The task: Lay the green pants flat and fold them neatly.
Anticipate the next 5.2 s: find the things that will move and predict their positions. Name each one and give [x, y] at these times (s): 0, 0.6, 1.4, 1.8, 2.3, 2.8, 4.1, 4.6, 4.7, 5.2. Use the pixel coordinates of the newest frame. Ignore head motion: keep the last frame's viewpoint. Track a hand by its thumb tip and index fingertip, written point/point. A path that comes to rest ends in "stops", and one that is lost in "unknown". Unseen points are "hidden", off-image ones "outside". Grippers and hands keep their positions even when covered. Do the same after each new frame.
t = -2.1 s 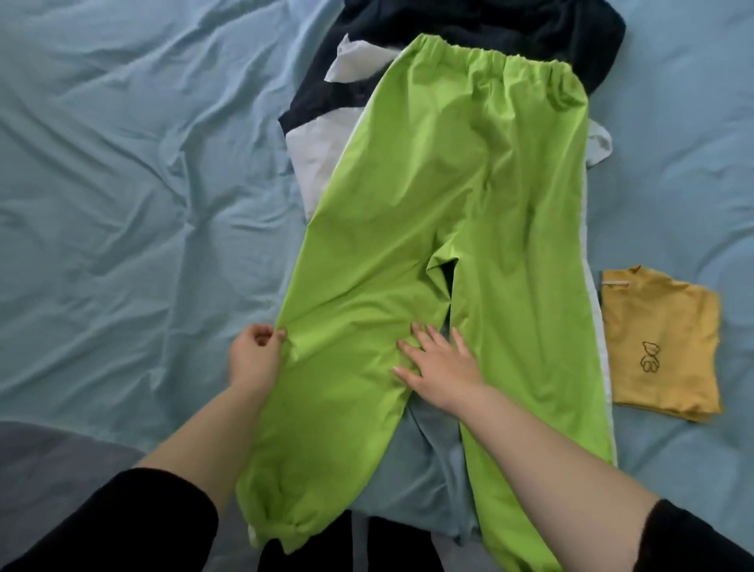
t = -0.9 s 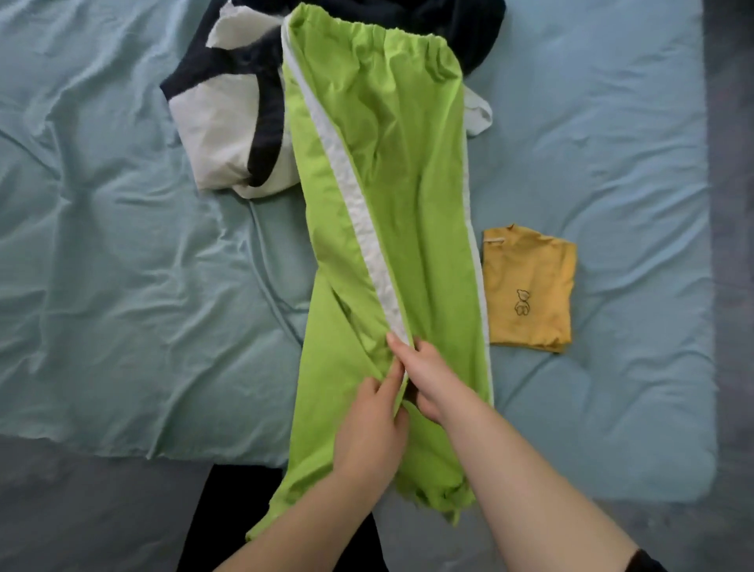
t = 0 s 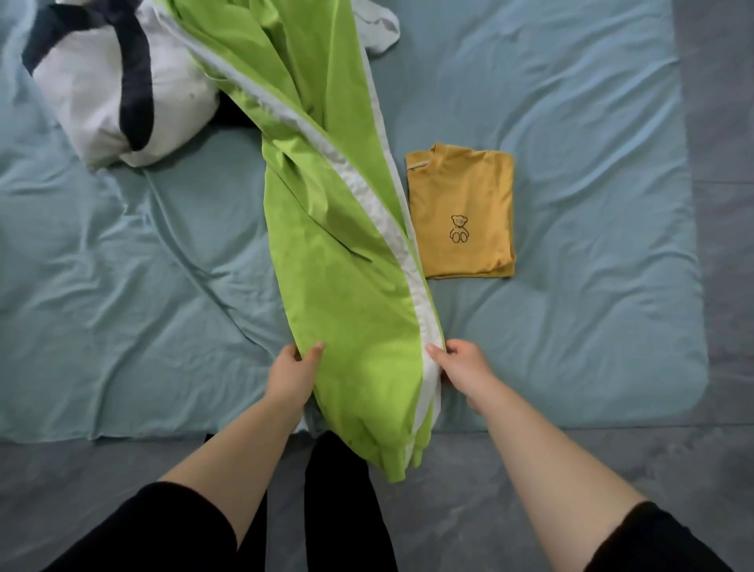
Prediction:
green pants with white stripes: [348, 212] [304, 248] [280, 294] [265, 279] [275, 252] [297, 255] [269, 129] [271, 142] [271, 142] [272, 150]
left hand: [318, 342]/[308, 347] [268, 365]/[264, 373] [234, 272]/[228, 281] [225, 150]/[224, 141] [260, 133]/[262, 113] [263, 156]/[246, 151] [280, 211]/[265, 157] [223, 358]/[241, 298] [247, 361]/[254, 295] [250, 338]/[273, 312]
right hand: [426, 346]/[436, 361] [360, 389]/[383, 383] [321, 289]/[352, 268] [272, 161]/[279, 170] [347, 140]/[338, 178] [356, 179]/[377, 185] [298, 203]/[313, 167] [362, 350]/[337, 304] [347, 335]/[319, 287] [349, 350]/[332, 321]

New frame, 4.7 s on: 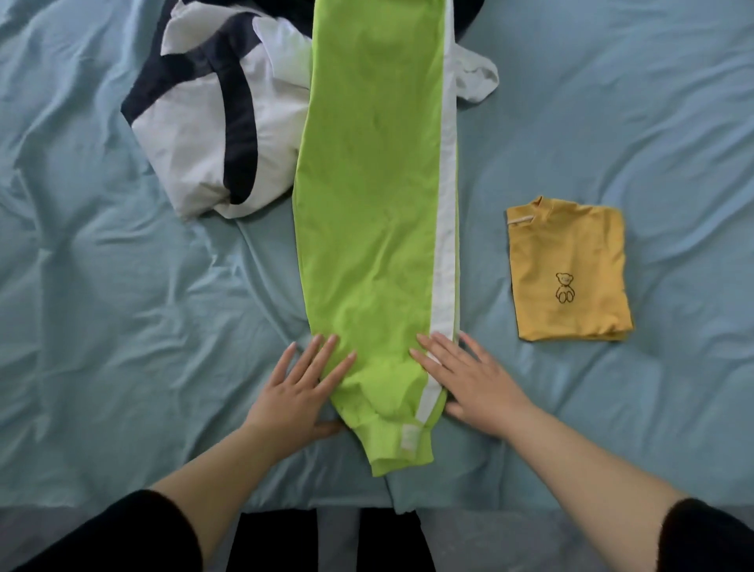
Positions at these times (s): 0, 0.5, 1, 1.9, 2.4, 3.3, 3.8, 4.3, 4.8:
green pants with white stripes: [377, 195] [381, 205] [385, 233] [388, 271] [388, 264] [387, 271] [387, 334] [390, 361] [392, 354]
left hand: [344, 430]/[348, 355] [350, 407]/[370, 376] [359, 330]/[361, 304] [350, 351]/[337, 341] [404, 352]/[381, 291] [438, 325]/[385, 275] [281, 306]/[345, 320] [364, 343]/[371, 332] [375, 364]/[381, 346]
right hand: [444, 401]/[416, 348] [450, 419]/[431, 386] [446, 350]/[450, 349] [438, 363]/[444, 382] [430, 333]/[454, 319] [436, 179]/[430, 162] [468, 337]/[440, 328] [490, 311]/[441, 350] [498, 256]/[444, 290]

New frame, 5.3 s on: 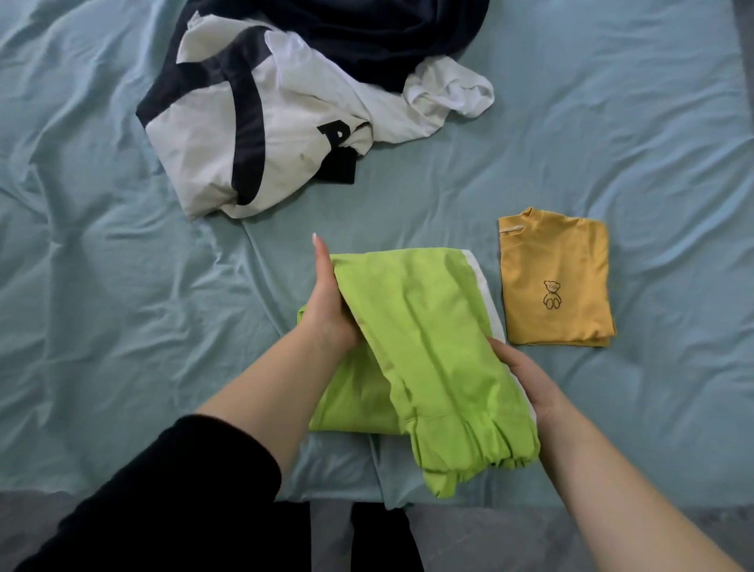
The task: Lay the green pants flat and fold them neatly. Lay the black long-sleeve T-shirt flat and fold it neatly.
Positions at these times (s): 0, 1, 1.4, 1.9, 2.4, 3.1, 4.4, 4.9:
green pants with white stripes: [412, 354] [369, 308] [371, 305] [374, 316] [337, 333] [138, 248] [82, 262] [82, 262]
beige and black jacket: [236, 121] [236, 121] [236, 121] [236, 121] [236, 121] [236, 121] [225, 203] [178, 176]
left hand: [322, 231]/[389, 266] [341, 284]/[316, 279] [347, 297]/[338, 243] [362, 378]/[322, 299] [244, 317]/[238, 325] [28, 289]/outside [234, 251]/[229, 223] [265, 245]/[165, 192]
right hand: [472, 348]/[440, 352] [408, 320]/[422, 319] [391, 324]/[417, 284] [370, 376]/[436, 321] [335, 308]/[338, 323] [67, 295]/[96, 258] [277, 300]/[260, 302] [330, 237]/[332, 224]

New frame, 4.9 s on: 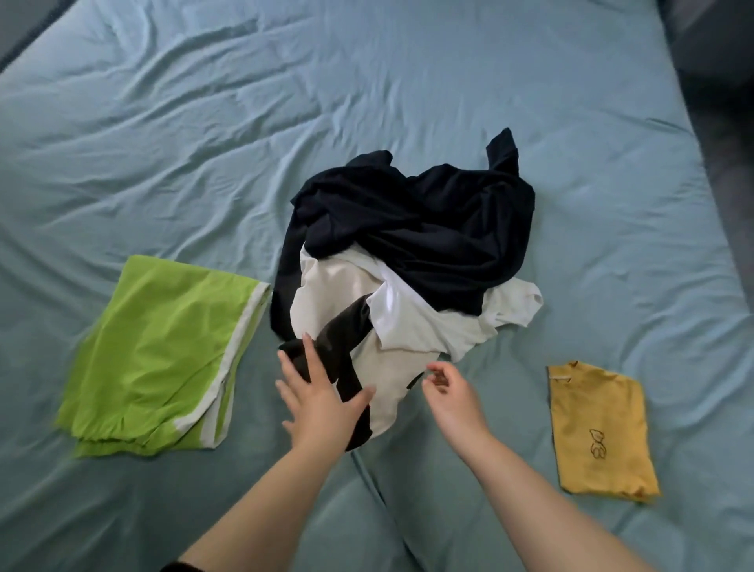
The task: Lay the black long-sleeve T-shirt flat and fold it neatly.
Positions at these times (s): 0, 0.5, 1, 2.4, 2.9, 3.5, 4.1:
black long-sleeve T-shirt: [424, 226] [429, 214] [441, 161] [435, 313] [360, 434] [371, 469] [478, 498]
beige and black jacket: [344, 342] [351, 304] [346, 212] [383, 231] stops
white T-shirt with red print: [436, 321] [451, 307] [466, 229] [420, 228] stops
left hand: [374, 385]/[304, 333] [407, 340]/[399, 288] [405, 234]/[396, 199] [394, 331]/[395, 336] [278, 413]/[277, 407] [412, 461]/[402, 455] [344, 419]/[352, 438]
right hand: [425, 381]/[423, 366] [442, 310]/[427, 254] [439, 218]/[423, 174] [462, 358]/[516, 322] [512, 526]/[538, 538] [422, 529]/[437, 525] [578, 472]/[573, 476]

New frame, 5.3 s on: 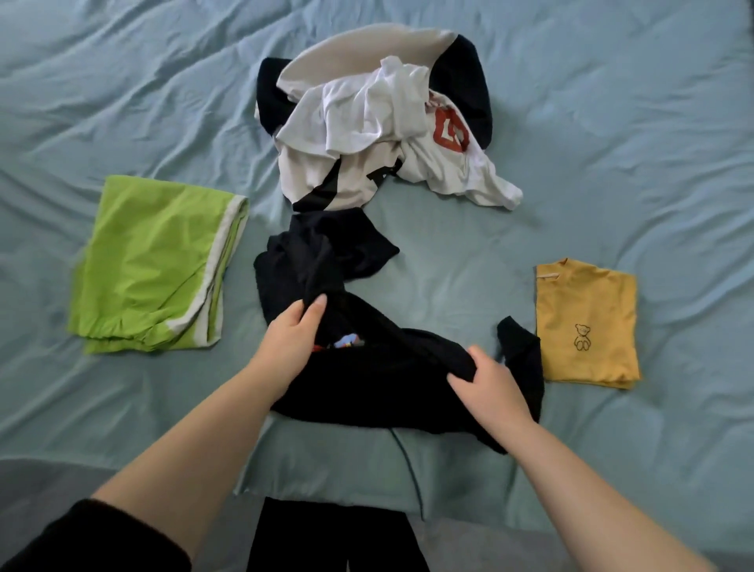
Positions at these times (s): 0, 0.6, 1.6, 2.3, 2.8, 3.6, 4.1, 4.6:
black long-sleeve T-shirt: [377, 360] [412, 351] [390, 325] [402, 324] [401, 360] [337, 47] [353, 210] [367, 306]
left hand: [321, 292]/[336, 309] [342, 337]/[337, 322] [288, 303]/[221, 264] [350, 323]/[364, 331] [299, 354]/[306, 314] unknown
right hand: [448, 373]/[459, 371] [493, 401]/[514, 343] [486, 319]/[511, 272] [440, 329]/[436, 323] [483, 394]/[497, 357] unknown

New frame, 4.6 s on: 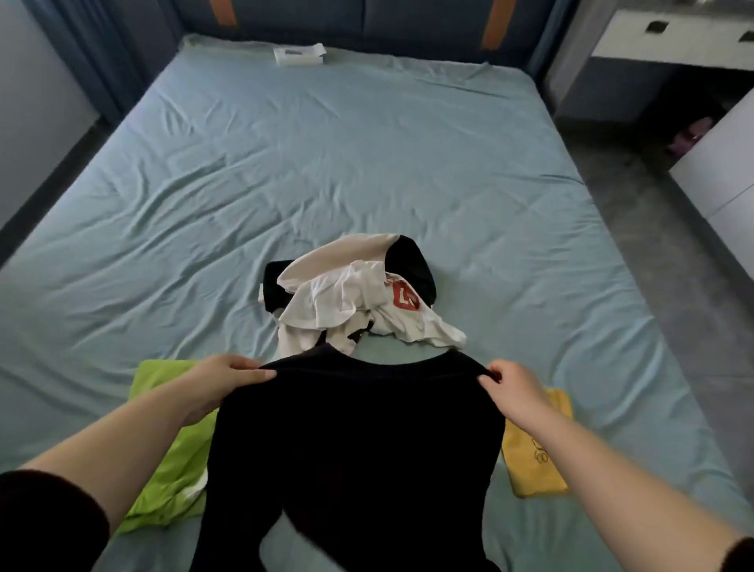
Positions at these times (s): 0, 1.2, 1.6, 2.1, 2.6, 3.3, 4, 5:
black long-sleeve T-shirt: [359, 454] [349, 399] [354, 387] [348, 418] [346, 423] [341, 422] [386, 459] [412, 465]
left hand: [273, 385]/[268, 382] [280, 498]/[275, 494] [340, 452]/[329, 442] [265, 538]/[252, 538] outside outside/[396, 570] [635, 493]/[629, 485] [693, 413]/[700, 345]
right hand: [478, 375]/[482, 384] [419, 510]/[420, 504] [434, 505]/[455, 484] [480, 515]/[493, 532] outside outside [662, 539]/[653, 524] [699, 422]/[651, 436]

